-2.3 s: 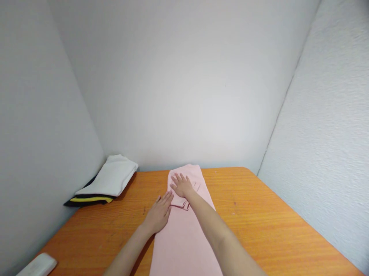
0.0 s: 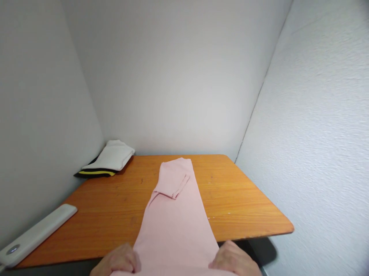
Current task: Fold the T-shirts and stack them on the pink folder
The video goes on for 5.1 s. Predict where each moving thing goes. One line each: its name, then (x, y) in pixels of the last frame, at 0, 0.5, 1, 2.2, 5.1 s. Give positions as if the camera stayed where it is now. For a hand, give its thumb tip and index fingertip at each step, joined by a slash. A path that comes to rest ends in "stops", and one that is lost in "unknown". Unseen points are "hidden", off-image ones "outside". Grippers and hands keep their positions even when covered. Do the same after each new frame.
pink T-shirt: (176, 219) (179, 206) (177, 202) (177, 212) (249, 192)
white T-shirt: (112, 156) (112, 156) (112, 156) (112, 156) (153, 201)
left hand: (119, 273)/(134, 270) (151, 176)/(154, 176) (157, 179)/(156, 174) (162, 184)/(154, 186) (129, 201)/(134, 202)
right hand: (217, 271)/(209, 265) (205, 175)/(202, 178) (194, 180)/(196, 173) (208, 216)/(216, 216) (208, 201)/(209, 195)

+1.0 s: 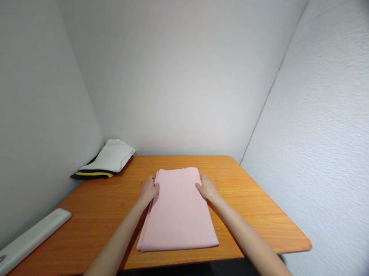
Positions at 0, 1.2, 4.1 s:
pink T-shirt: (179, 207) (178, 218) (257, 199)
white T-shirt: (111, 156) (111, 156) (152, 209)
left hand: (157, 184)/(156, 178) (162, 190)/(153, 191) (125, 211)/(131, 211)
right hand: (197, 185)/(199, 178) (212, 229)/(222, 229) (213, 212)/(214, 205)

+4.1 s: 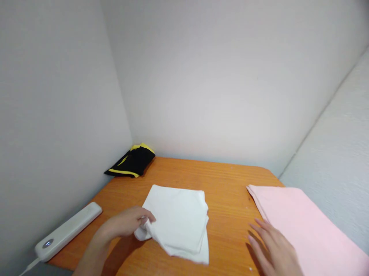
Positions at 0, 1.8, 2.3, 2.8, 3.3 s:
white T-shirt: (176, 221) outside outside (204, 267) (192, 229)

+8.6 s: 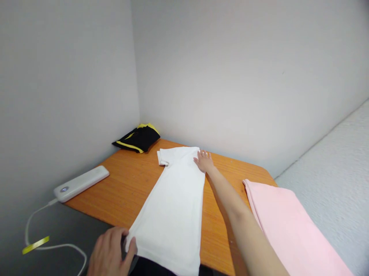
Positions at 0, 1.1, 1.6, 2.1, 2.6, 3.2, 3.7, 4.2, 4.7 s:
white T-shirt: (176, 205) (183, 206) (181, 204) (179, 197) (180, 191) (181, 184) (177, 184) (186, 188) (185, 188)
right hand: (194, 160)/(198, 153) (195, 168)/(199, 160) (174, 180)/(181, 167) (176, 169)/(187, 158) unknown

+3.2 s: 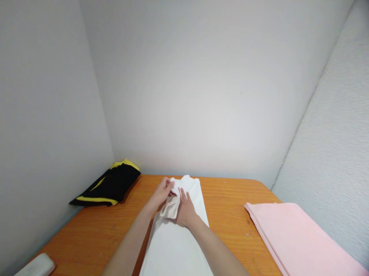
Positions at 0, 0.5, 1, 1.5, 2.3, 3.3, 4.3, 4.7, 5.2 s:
white T-shirt: (175, 238) (168, 243) (183, 243) (182, 242) outside outside outside outside outside
left hand: (171, 182)/(171, 186) (182, 201)/(183, 194) (184, 209)/(185, 191) (184, 208)/(184, 190) (175, 221)/(179, 212) outside outside (181, 241)/(176, 226) outside/(195, 262)
right hand: (166, 213)/(171, 196) (165, 265)/(170, 233) (169, 194)/(172, 186) (167, 192)/(172, 185) (192, 265)/(197, 230) outside outside (227, 227)/(227, 235) (207, 274)/(212, 241)

